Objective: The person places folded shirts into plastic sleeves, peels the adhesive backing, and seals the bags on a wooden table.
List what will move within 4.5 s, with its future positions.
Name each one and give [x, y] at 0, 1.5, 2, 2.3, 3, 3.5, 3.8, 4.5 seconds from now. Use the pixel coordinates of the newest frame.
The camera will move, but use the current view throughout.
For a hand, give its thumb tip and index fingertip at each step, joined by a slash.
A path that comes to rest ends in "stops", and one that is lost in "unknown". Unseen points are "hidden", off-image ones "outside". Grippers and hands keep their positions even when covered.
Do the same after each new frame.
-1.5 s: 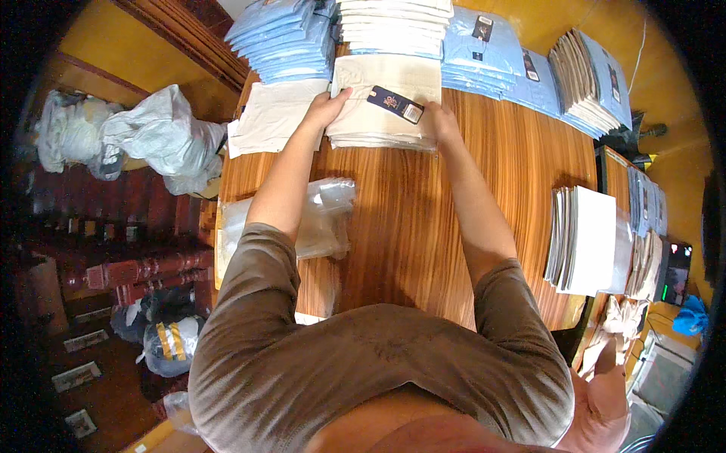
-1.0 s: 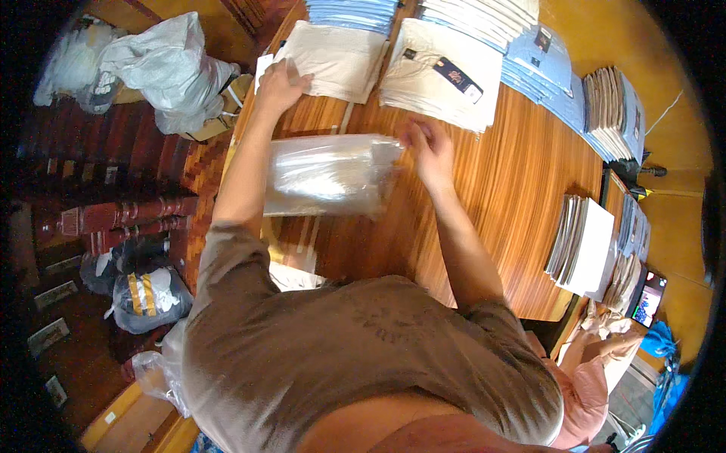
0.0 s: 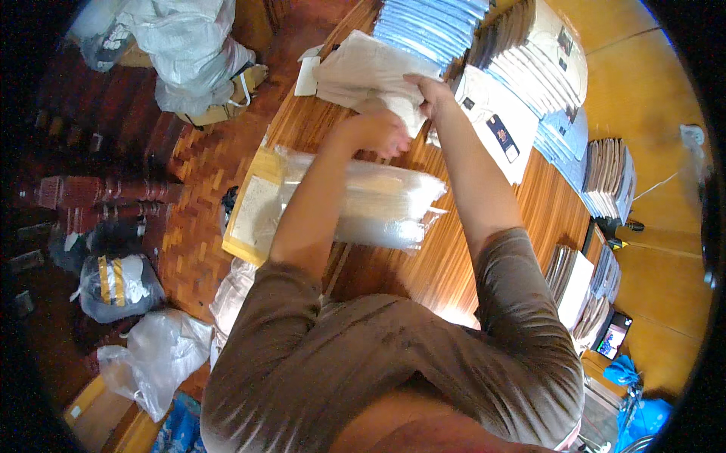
folded cream shirt: [372, 79] [462, 274] [466, 270] [460, 278] [461, 277] [461, 280] [456, 277] [472, 284]
navy hang tag: [306, 76] [419, 247] [411, 261] [495, 271] [479, 280] [474, 282] [469, 279] [485, 283]
left hand: [404, 139]/[406, 147] [437, 276]/[429, 251] [435, 271]/[428, 252] [441, 278]/[431, 252] [423, 298]/[410, 286] [413, 299]/[403, 296] [409, 311]/[398, 309] [422, 273]/[405, 275]
right hand: [404, 78]/[407, 80] [488, 286]/[494, 280] [390, 258]/[399, 242] [476, 264]/[472, 265] [494, 280]/[489, 284] [469, 312]/[470, 312] [460, 324]/[456, 325] [486, 281]/[488, 281]

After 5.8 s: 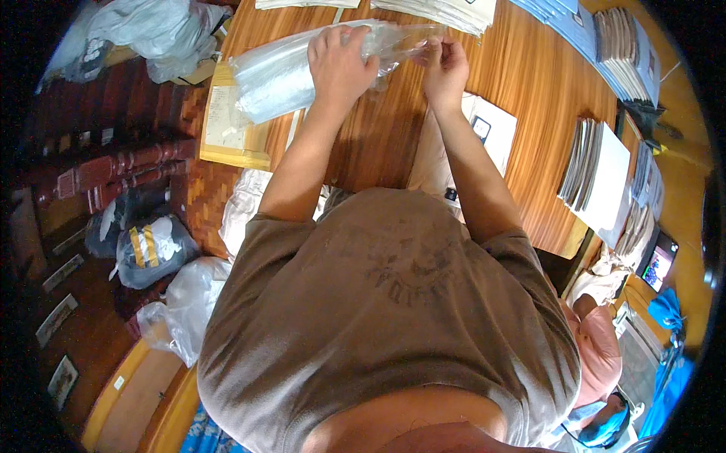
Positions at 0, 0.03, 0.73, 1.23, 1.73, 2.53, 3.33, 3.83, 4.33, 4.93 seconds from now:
clear plastic sleeve: [357, 54] [361, 54] [405, 45] [521, 54] [553, 86] [533, 77] [500, 82] [486, 70] [504, 57] [473, 62]
left hand: [375, 54]/[366, 29] [376, 53]/[366, 29] [391, 60]/[386, 30] [393, 68]/[386, 37] [542, 95]/[544, 89] [505, 99]/[501, 99] [489, 84]/[480, 86] [451, 79]/[446, 79] [466, 49]/[459, 48] [431, 76]/[423, 76]
right hand: [433, 39]/[429, 41] [437, 38]/[433, 39] [467, 35]/[465, 36] [623, 102]/[620, 97] [610, 136]/[630, 130] [559, 94]/[589, 86] [518, 112]/[491, 108] [506, 113]/[504, 110] [534, 91]/[540, 85] [500, 112]/[503, 107]

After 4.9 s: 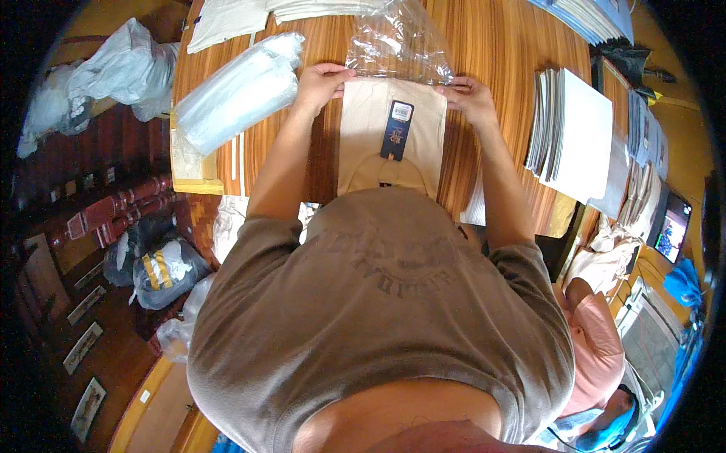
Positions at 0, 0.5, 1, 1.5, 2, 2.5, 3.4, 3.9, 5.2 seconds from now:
folded cream shirt: [392, 136] [392, 136] [392, 136] [392, 136] [385, 140] [389, 112] [441, 162] [418, 109] [444, 121]
clear plastic sleeve: [397, 43] [397, 51] [391, 61] [394, 84] [385, 131] [388, 107] [443, 151] [422, 110] [442, 114]
navy hang tag: [396, 130] [396, 130] [396, 130] [396, 130] [392, 133] [388, 99] hidden hidden hidden
left hand: [353, 70]/[350, 72] [347, 71]/[345, 79] [346, 110]/[345, 109] [341, 129]/[341, 122] [337, 203]/[334, 196] [431, 178]/[434, 174] [395, 127]/[402, 114] [438, 137]/[437, 105] [453, 163]/[482, 160]
right hand: [439, 87]/[448, 81] [434, 96]/[452, 80] [434, 104]/[455, 85] [434, 135]/[439, 126] [427, 207]/[429, 205] [419, 135]/[417, 145] [462, 183]/[480, 160] [398, 190]/[397, 190] [467, 200]/[465, 188]

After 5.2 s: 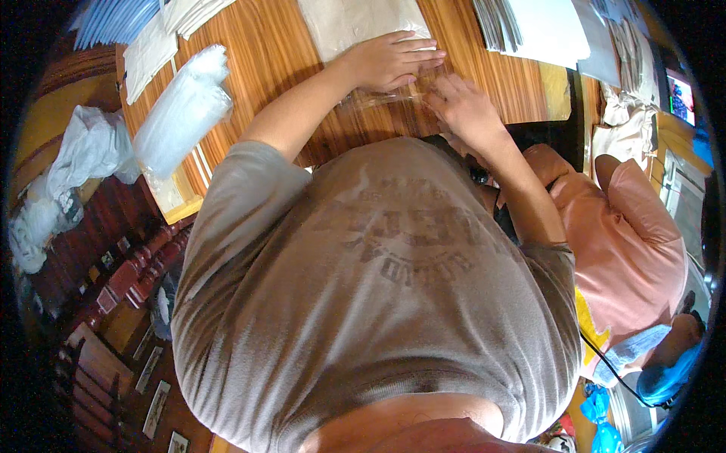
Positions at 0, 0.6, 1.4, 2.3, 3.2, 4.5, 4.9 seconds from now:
folded cream shirt: [365, 23] [365, 23] [365, 23] [365, 23] [365, 23] [351, 28] [360, 24]
clear plastic sleeve: [372, 34] [376, 44] [379, 44] [376, 57] [363, 42] [353, 32] [361, 25]
left hand: [412, 78]/[440, 61] [411, 77]/[443, 66] [417, 76]/[446, 63] [406, 70]/[429, 50] [316, 58]/[325, 60] [311, 39]/[294, 39] [358, 38]/[336, 9]
right hand: [439, 107]/[432, 95] [402, 112]/[404, 100] [379, 127]/[371, 116] [394, 137]/[377, 113] [412, 42]/[419, 37] [404, 23]/[413, 30] [375, 26]/[392, 5]

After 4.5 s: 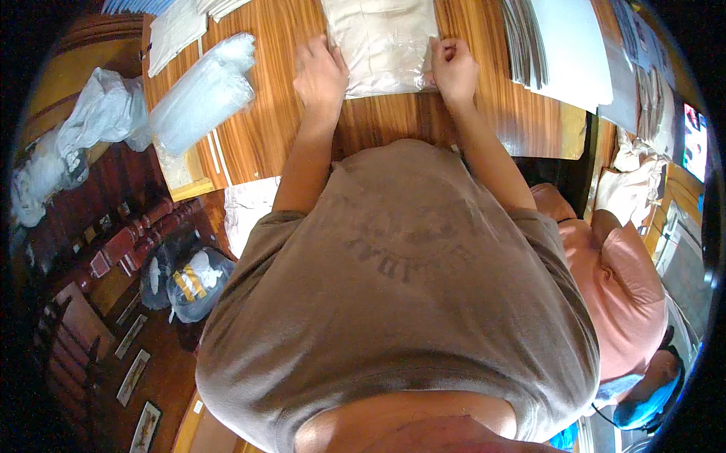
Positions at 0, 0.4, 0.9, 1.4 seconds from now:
folded cream shirt: [382, 41] [392, 37] [365, 43] [368, 57]
clear plastic sleeve: [382, 43] [392, 37] [365, 43] [369, 58]
left hand: [341, 44]/[324, 41] [387, 49]/[369, 16] [371, 40]/[356, 15] [378, 53]/[373, 24]
right hand: [434, 41]/[441, 48] [405, 41]/[425, 22] [398, 54]/[404, 32] [364, 56]/[379, 22]

